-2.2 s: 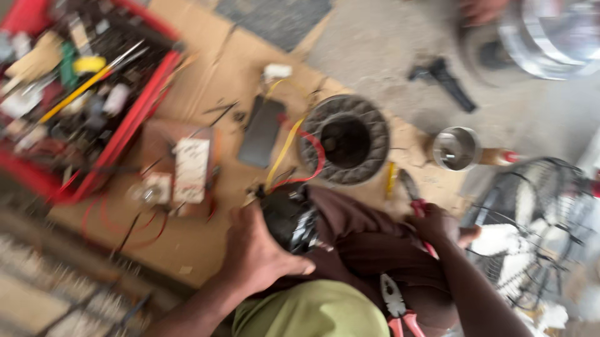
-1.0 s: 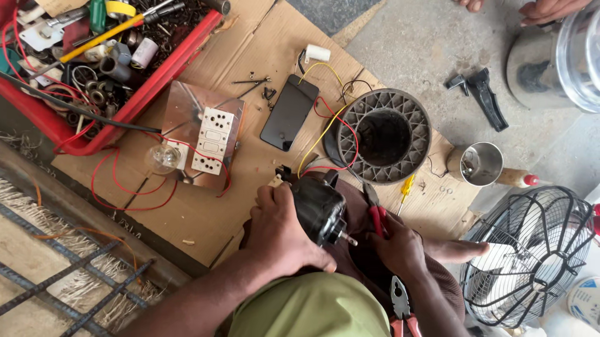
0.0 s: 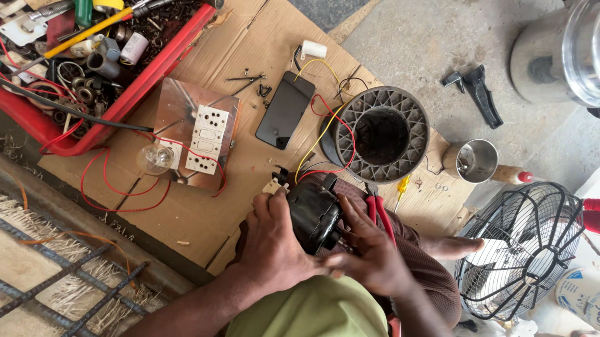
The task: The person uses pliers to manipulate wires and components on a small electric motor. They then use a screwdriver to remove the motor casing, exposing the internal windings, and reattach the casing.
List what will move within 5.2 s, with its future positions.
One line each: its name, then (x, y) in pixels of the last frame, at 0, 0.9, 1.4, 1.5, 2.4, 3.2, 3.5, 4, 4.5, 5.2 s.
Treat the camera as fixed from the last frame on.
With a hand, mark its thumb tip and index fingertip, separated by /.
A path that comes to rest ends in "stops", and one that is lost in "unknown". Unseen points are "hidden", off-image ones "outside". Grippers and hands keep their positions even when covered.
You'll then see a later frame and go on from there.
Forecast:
small black electric motor: (312, 213) (309, 223) (308, 222) (309, 222) (308, 191) (298, 189) (302, 185) (309, 186) (312, 218) (313, 232)
dark red-handled pliers: (377, 208) (432, 255) (369, 257) (376, 248) (406, 228) (369, 191) (378, 192) (384, 193) (407, 236) (372, 259)
left hand: (337, 264)/(282, 183) (319, 252)/(275, 196) (319, 250)/(276, 197) (320, 250)/(275, 196) (304, 184)/(317, 189) (287, 171)/(305, 189) (294, 164)/(309, 189) (305, 170)/(319, 189) (322, 255)/(288, 196) (324, 262)/(282, 207)
right hand: (334, 255)/(350, 202) (456, 293)/(423, 257) (384, 263)/(365, 266) (402, 256)/(376, 252) (430, 246)/(398, 234) (391, 212)/(385, 174) (396, 211)/(396, 172) (404, 217)/(399, 184) (425, 250)/(392, 232) (383, 265)/(360, 265)

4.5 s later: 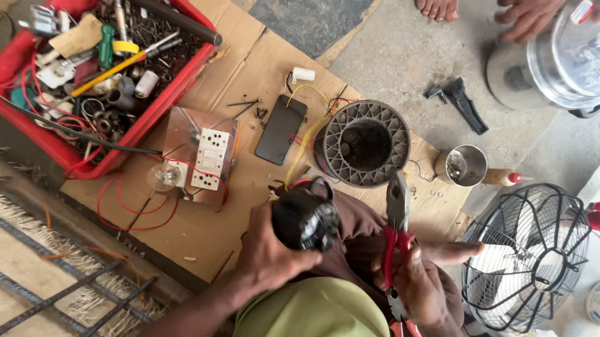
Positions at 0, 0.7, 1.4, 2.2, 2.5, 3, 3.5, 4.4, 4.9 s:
small black electric motor: (305, 220) (307, 234) (320, 224) (306, 193) (304, 198) (300, 199) (299, 198) (305, 219) (316, 241)
dark red-handled pliers: (397, 235) (369, 262) (385, 264) (398, 221) (384, 204) (356, 208) (366, 197) (382, 237) (384, 279)
left hand: (316, 254)/(282, 202) (319, 264)/(277, 211) (329, 255)/(288, 203) (300, 195)/(312, 198) (295, 190)/(315, 202) (290, 193)/(307, 206) (287, 193)/(308, 204) (313, 246)/(311, 197) (321, 281)/(290, 218)
right hand: (417, 249)/(386, 235) (378, 266)/(359, 270) (397, 275)/(376, 274) (414, 260)/(405, 226) (400, 229)/(395, 197) (369, 231)/(361, 201) (377, 217)/(363, 220) (395, 240)/(371, 233) (393, 290)/(373, 280)

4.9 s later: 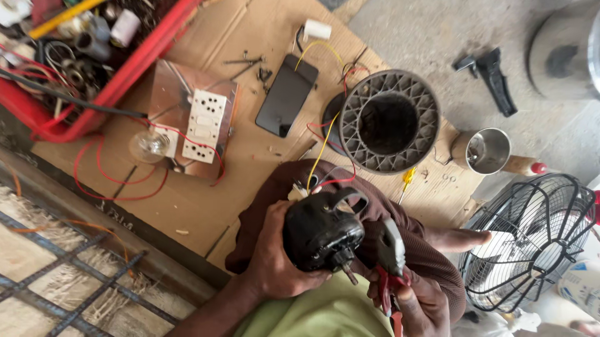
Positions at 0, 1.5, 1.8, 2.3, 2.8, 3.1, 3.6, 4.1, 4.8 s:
small black electric motor: (322, 230) (323, 234) (321, 234) (301, 170) (292, 165) (292, 166) (292, 167) (291, 167) (282, 167)
dark red-handled pliers: (392, 273) (402, 277) (399, 268) (421, 218) (348, 202) (347, 202) (355, 194) (340, 200) (343, 203)
left hand: (324, 272)/(294, 204) (331, 270)/(291, 206) (329, 266)/(291, 204) (303, 172)/(309, 179) (288, 157)/(295, 163) (287, 159)/(295, 165) (286, 160)/(295, 165) (285, 161)/(295, 165) (271, 163)/(286, 163)
right hand: (402, 288)/(378, 273) (417, 285)/(396, 265) (410, 271)/(387, 264) (430, 257)/(414, 213) (361, 230)/(360, 190) (359, 231)/(357, 192) (367, 221)/(372, 177) (347, 231)/(352, 188) (354, 231)/(357, 192)

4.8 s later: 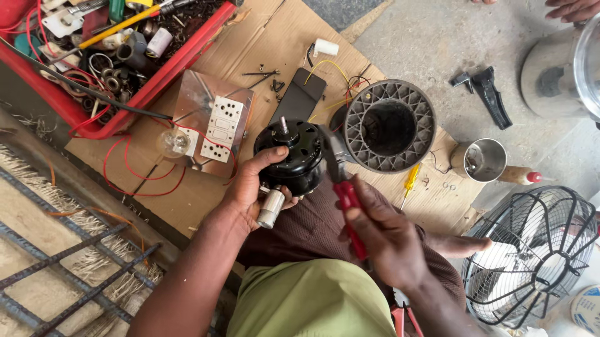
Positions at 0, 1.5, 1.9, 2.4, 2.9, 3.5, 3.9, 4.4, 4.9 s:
small black electric motor: (291, 156) (321, 207) (320, 213) (322, 212) (323, 209) (299, 191) (290, 196) (281, 194) (299, 174)
dark red-handled pliers: (346, 193) (412, 220) (379, 206) (388, 247) (385, 261) (361, 237) (343, 235) (345, 221) (375, 193)
left hand: (281, 150)/(294, 155) (317, 242)/(304, 177) (310, 248)/(296, 177) (340, 247)/(304, 181) (344, 243)/(304, 181) (313, 215)/(288, 168) (297, 222)/(277, 172) (274, 202)/(278, 170) (246, 154)/(309, 157)
right hand: (356, 218)/(359, 183) (386, 238)/(389, 227) (344, 235)/(362, 190) (398, 263)/(376, 245) (395, 272)/(370, 259) (375, 238)/(357, 255) (355, 230)/(352, 225) (357, 226)/(337, 229) (387, 229)/(377, 185)

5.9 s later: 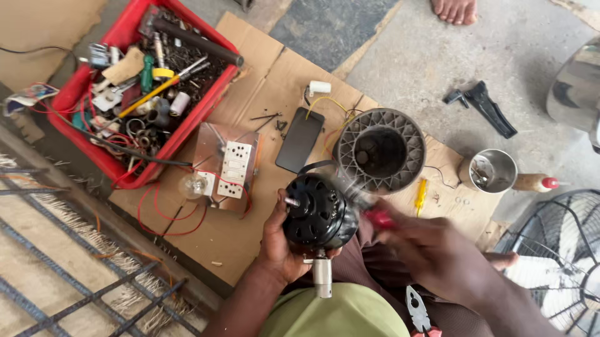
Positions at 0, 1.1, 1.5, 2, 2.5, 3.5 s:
small black electric motor: (319, 213) (311, 211) (313, 213) (314, 213) (312, 216) (327, 199)
dark red-handled pliers: (377, 215) (375, 252) (369, 253) (364, 249) (366, 246) (395, 224)
left hand: (276, 194)/(320, 193) (329, 254)/(289, 188) (334, 254)/(291, 187) (335, 251)/(291, 185) (333, 253)/(289, 190) (358, 216)/(299, 185)
right hand: (392, 246)/(380, 231) (385, 263)/(373, 249) (378, 262)/(364, 253) (374, 258)/(361, 250) (382, 253)/(366, 253) (355, 237)/(361, 243)

